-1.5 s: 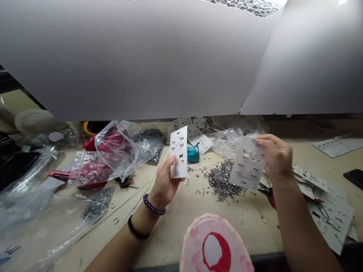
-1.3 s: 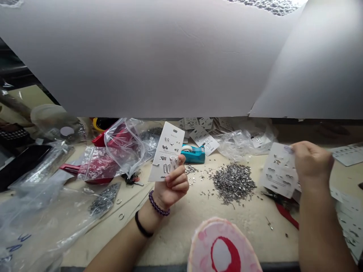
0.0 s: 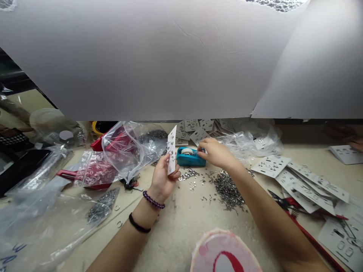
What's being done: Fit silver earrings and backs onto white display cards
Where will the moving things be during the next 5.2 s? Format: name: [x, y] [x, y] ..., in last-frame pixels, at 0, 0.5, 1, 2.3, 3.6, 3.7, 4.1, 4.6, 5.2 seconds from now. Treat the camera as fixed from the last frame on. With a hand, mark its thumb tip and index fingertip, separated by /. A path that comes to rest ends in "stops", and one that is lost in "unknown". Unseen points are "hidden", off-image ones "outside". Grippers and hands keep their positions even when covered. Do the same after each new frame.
white display card with silver earrings: [172, 150] [175, 152] [175, 152] [195, 164] [196, 178] [197, 178] [198, 180] [195, 181] [194, 182]
left hand: [171, 154]/[174, 155] [174, 155]/[175, 156] [175, 155]/[174, 156] [191, 164]/[193, 163] [192, 170]/[192, 169] [192, 170]/[192, 168] [191, 168]/[191, 168] [191, 171]/[186, 151] [189, 172]/[188, 161]
right hand: [198, 152]/[198, 154] [202, 147]/[205, 153] [205, 149]/[208, 153] [203, 148]/[204, 147] [198, 157]/[198, 152] [198, 158]/[198, 154] [196, 159]/[193, 153] [192, 164]/[188, 154] [191, 165]/[185, 154]

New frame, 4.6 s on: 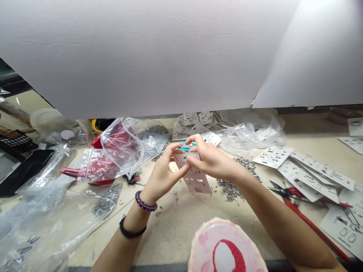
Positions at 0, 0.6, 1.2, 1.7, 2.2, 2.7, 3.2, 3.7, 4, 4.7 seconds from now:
white display card with silver earrings: [194, 174] [193, 175] [192, 176] [184, 151] [185, 154] [183, 155] [182, 155] stops
left hand: [190, 164]/[185, 145] [188, 166]/[187, 155] [187, 170]/[185, 160] [179, 153]/[172, 150] [178, 152]/[178, 147] [179, 154]/[178, 148] [177, 156]/[176, 149] stops
right hand: [191, 157]/[186, 147] [190, 158]/[184, 148] [188, 161]/[181, 149] [193, 142]/[192, 141] [187, 154]/[186, 155] [187, 155]/[186, 156] [185, 155]/[186, 157] [184, 155]/[186, 158] [184, 156]/[185, 159] [182, 157]/[188, 162]

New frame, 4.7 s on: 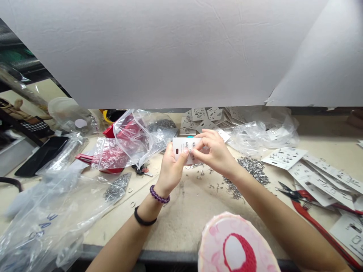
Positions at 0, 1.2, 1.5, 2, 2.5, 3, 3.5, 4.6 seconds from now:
white display card with silver earrings: [190, 150] [194, 148] [263, 129] [285, 151] [271, 150] [262, 151] [255, 154] [262, 153]
left hand: [188, 148]/[185, 143] [186, 145]/[183, 139] [188, 147]/[188, 141] [198, 160]/[200, 157] [198, 162]/[200, 160] [199, 164]/[201, 162] [198, 164]/[201, 162] [195, 163]/[200, 162]
right hand: [192, 151]/[197, 156] [217, 143]/[216, 142] [281, 156]/[279, 157] [289, 176]/[287, 175] [274, 175]/[273, 175] [270, 176]/[270, 176] stops

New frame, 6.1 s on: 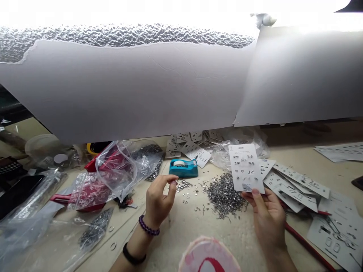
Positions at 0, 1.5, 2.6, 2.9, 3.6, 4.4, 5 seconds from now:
white display card with silver earrings: [246, 168] [245, 173] [243, 176] stops
left hand: [174, 182]/[177, 180] [175, 185]/[179, 184] [177, 189]/[182, 188] stops
right hand: [253, 190]/[254, 187] [253, 193]/[254, 192] [254, 197]/[254, 195] [254, 198]/[255, 195] [255, 198]/[256, 195] [255, 198]/[257, 195] [252, 197]/[256, 196]

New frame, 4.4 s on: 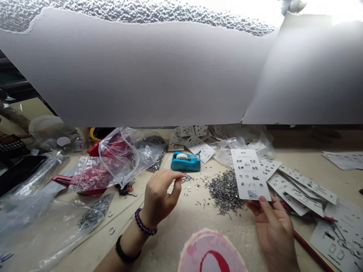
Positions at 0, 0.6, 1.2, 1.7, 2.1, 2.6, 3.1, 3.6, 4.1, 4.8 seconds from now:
white display card with silver earrings: [250, 175] [249, 174] [244, 174] [242, 174] [242, 174] [243, 174] [245, 173] [246, 174] stops
right hand: [260, 196]/[261, 193] [256, 195]/[260, 194] [252, 193]/[255, 191] [250, 191]/[253, 190] [249, 191]/[252, 191] [251, 192]/[254, 189] [254, 193]/[256, 191] stops

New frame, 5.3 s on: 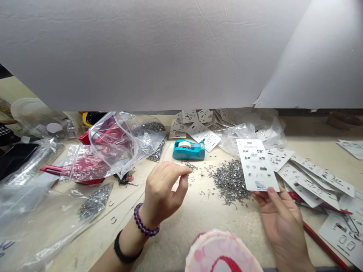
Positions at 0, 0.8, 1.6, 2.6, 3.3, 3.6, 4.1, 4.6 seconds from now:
white display card with silver earrings: [257, 165] [244, 164] [213, 190] [261, 174] [254, 130] [186, 136] stops
left hand: [184, 176]/[192, 174] [195, 180]/[200, 179] [205, 183]/[199, 174] [197, 174]/[192, 159] [196, 172]/[198, 170] [193, 179]/[198, 180] [191, 182]/[198, 183] [191, 181]/[197, 184]
right hand: [267, 186]/[269, 183] [257, 189]/[256, 185] [237, 203]/[235, 200] [288, 192]/[285, 188] [276, 133]/[270, 135] [217, 129]/[218, 125] [271, 173]/[276, 159] [297, 157]/[291, 152]

